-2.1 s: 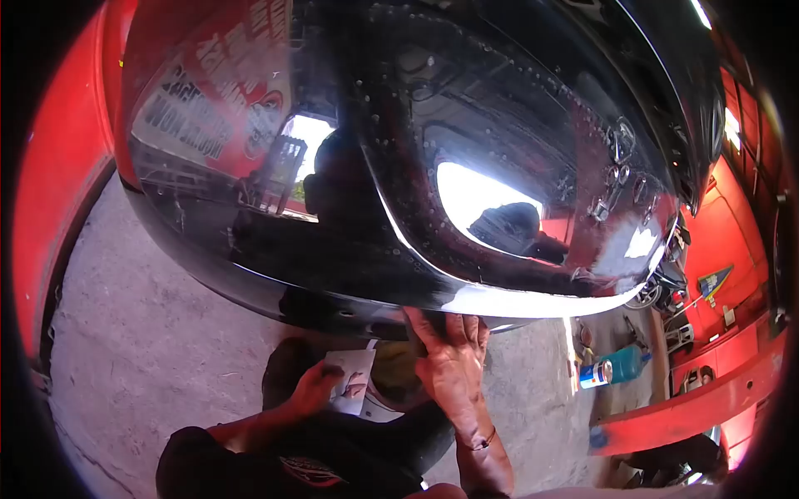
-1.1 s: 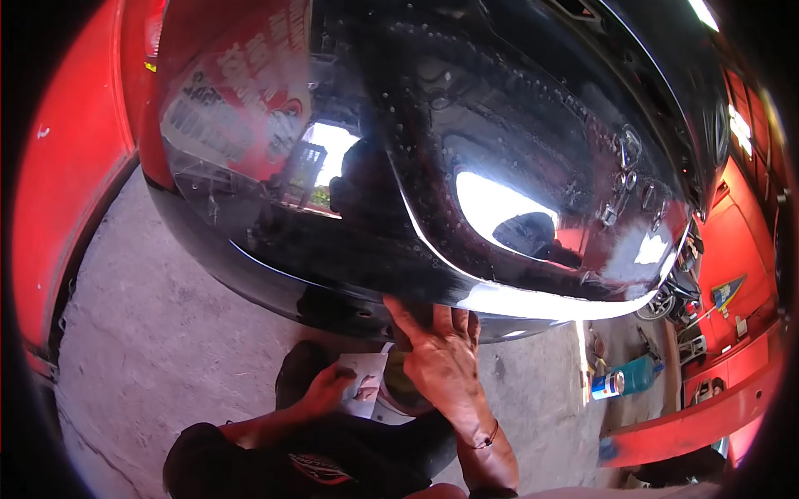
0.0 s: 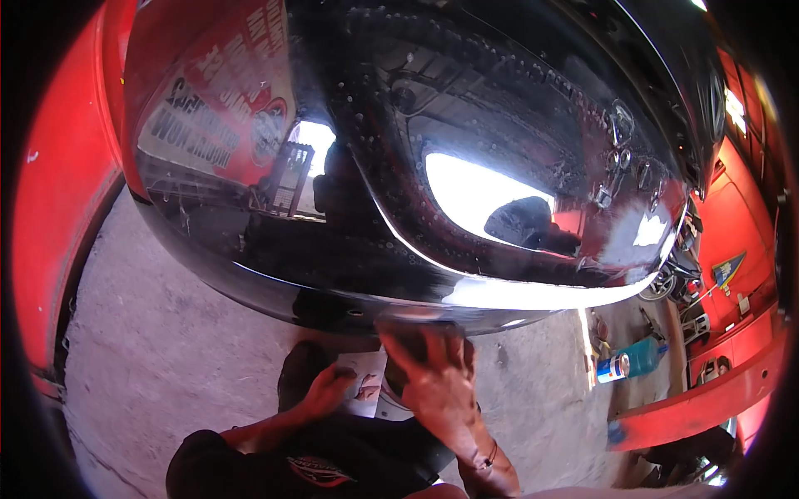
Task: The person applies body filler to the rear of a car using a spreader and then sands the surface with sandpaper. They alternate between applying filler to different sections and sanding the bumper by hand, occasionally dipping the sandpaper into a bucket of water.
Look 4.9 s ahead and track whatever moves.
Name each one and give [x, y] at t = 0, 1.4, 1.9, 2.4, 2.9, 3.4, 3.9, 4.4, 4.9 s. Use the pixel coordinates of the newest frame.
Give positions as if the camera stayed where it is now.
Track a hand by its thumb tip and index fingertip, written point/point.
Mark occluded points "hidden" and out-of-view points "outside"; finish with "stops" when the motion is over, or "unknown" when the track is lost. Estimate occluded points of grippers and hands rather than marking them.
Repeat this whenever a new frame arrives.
metal filler plate with pink putty: [360, 382] [350, 383] stops
thin metal filler spreader: [418, 339] [492, 333] [431, 344] [416, 347] [418, 342] [431, 334] [432, 346] [414, 345] [424, 331]
right hand: [419, 378]/[391, 327] [471, 370]/[473, 314] [409, 361]/[400, 334] [395, 362]/[388, 335] [399, 353]/[387, 328] [412, 349]/[398, 321] [412, 363]/[399, 335] [397, 362]/[383, 335] [404, 351]/[388, 322]

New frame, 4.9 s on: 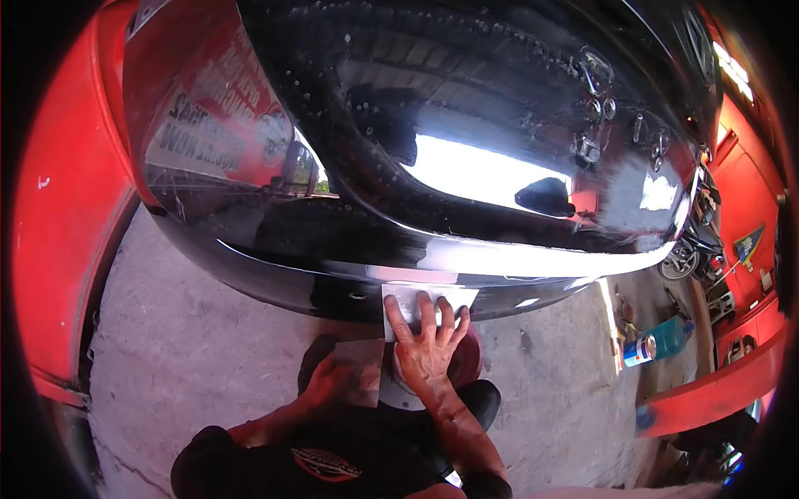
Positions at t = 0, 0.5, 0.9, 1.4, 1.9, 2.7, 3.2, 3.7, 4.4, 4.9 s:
metal filler plate with pink putty: [358, 372] [359, 372] [390, 364] [370, 376] [373, 371] [357, 371] [395, 374] [441, 358] [405, 365] [416, 358]
thin metal filler spreader: [427, 312] [443, 354] [423, 410] [489, 362] [488, 329] [412, 353] [461, 402] [485, 409] [553, 310] [532, 304]
left hand: [348, 367]/[355, 363] [350, 369]/[357, 362] [377, 364]/[387, 351] [356, 365]/[373, 351] [358, 363]/[366, 352] [344, 360]/[353, 351] [380, 358]/[404, 345] [429, 352]/[436, 339] [394, 361]/[400, 349] [406, 355]/[411, 341]
right hand: [409, 334]/[389, 303] [420, 377]/[418, 342] [416, 440]/[407, 421] [480, 380]/[496, 346] [477, 360]/[501, 314] [403, 397]/[412, 337] [456, 422]/[454, 391] [474, 437]/[469, 407] [559, 347]/[544, 304] [531, 323]/[514, 284]

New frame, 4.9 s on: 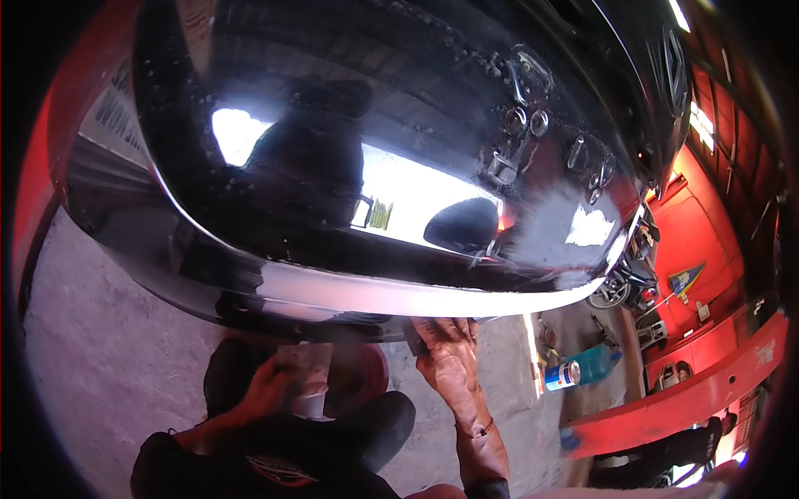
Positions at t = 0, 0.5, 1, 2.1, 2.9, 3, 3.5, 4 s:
thin metal filler spreader: [431, 334] [439, 331] [433, 345] [489, 331] [497, 335] [503, 328] [491, 322] [501, 324]
right hand: [430, 354]/[410, 312] [437, 353]/[418, 309] [444, 376]/[425, 330] [482, 355]/[479, 321] [491, 363]/[493, 329] [492, 355]/[495, 319] [487, 344]/[484, 308] [499, 359]/[497, 316]

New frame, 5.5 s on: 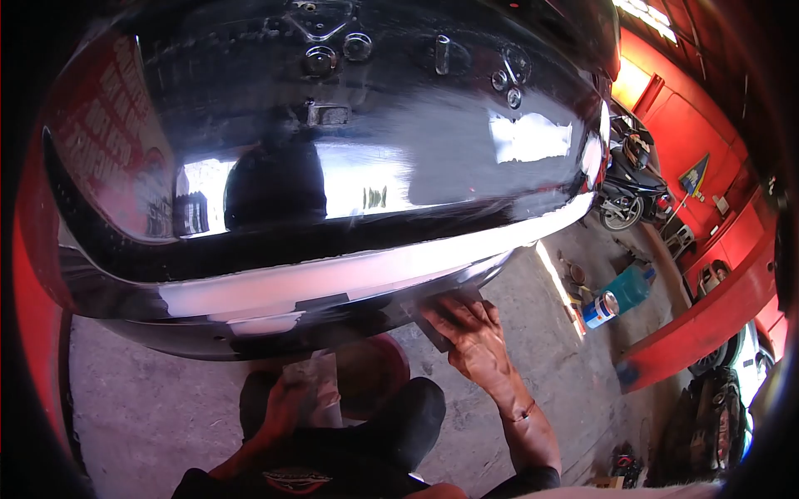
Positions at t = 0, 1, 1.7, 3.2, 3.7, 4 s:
thin metal filler spreader: [443, 317] [385, 316] [440, 297] [485, 273] [493, 300] [482, 277]
right hand: [455, 340]/[425, 308] [410, 332]/[358, 296] [452, 325]/[416, 284] [487, 299]/[474, 261] [496, 331]/[488, 290] [485, 303]/[468, 267]

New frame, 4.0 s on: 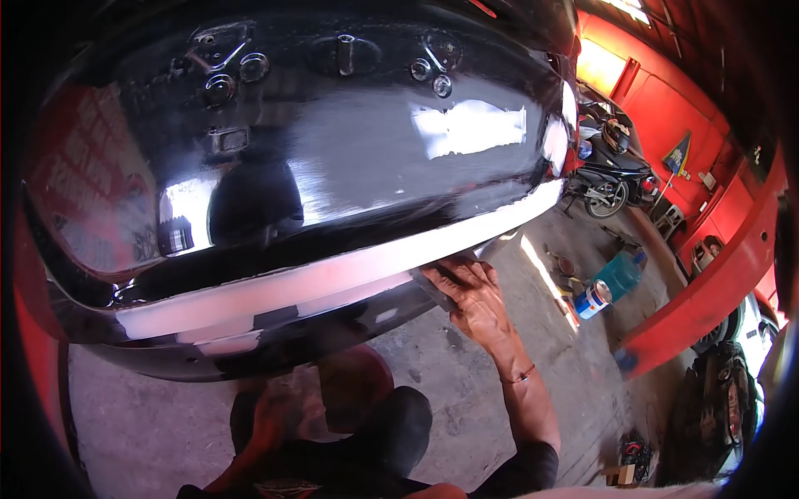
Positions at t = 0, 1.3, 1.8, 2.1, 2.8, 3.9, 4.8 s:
metal filler plate with pink putty: [295, 399] [296, 400] [310, 399] [309, 399] [335, 376] [294, 407] [541, 162]
thin metal filler spreader: [444, 281] [467, 267] [475, 294] [485, 293] [352, 433] [383, 424] [704, 349]
left hand: [282, 405]/[288, 396] [281, 404]/[290, 397] [300, 403]/[306, 394] [297, 399]/[308, 396] [329, 387]/[330, 379] [276, 401]/[285, 390] [399, 4]/[436, 119]
right hand: [452, 307]/[428, 272] [479, 291]/[460, 253] [492, 315]/[471, 285] [500, 323]/[486, 280] [369, 446]/[345, 435] [382, 433]/[389, 410] [690, 401]/[704, 299]

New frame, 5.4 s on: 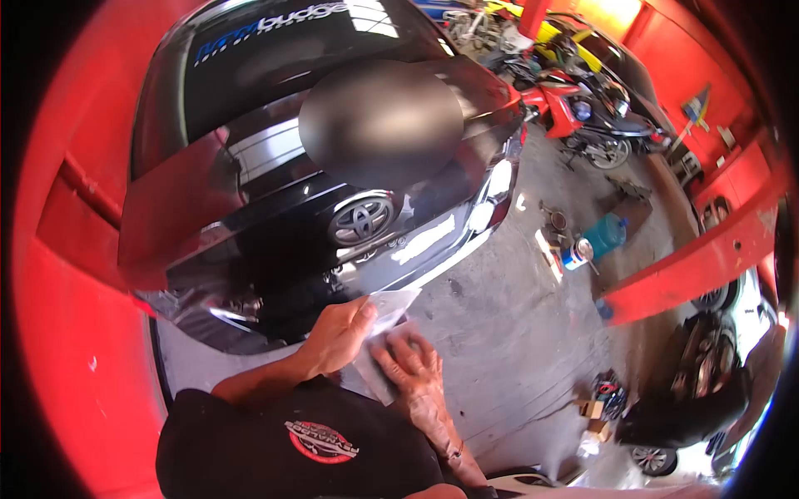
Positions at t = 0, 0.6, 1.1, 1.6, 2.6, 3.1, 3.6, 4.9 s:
metal filler plate with pink putty: [385, 318] [317, 213] [353, 215] [356, 218] [363, 206] [361, 217] stops
thin metal filler spreader: [388, 362] [461, 304] [459, 225] [424, 243] [403, 256] [372, 286] [462, 229] [373, 291]
left hand: [376, 311]/[384, 310] [308, 190]/[315, 179] [342, 210]/[354, 196] [345, 207]/[358, 193] [352, 202]/[368, 189] [348, 198]/[361, 190] [344, 202]/[358, 198] [339, 199]/[349, 185]
right hand: [390, 384]/[375, 348] [451, 310]/[450, 300] [458, 247]/[466, 226] [416, 270]/[440, 241] [397, 280]/[416, 250] [365, 309]/[384, 276] [454, 240]/[470, 224] [370, 309]/[385, 282]

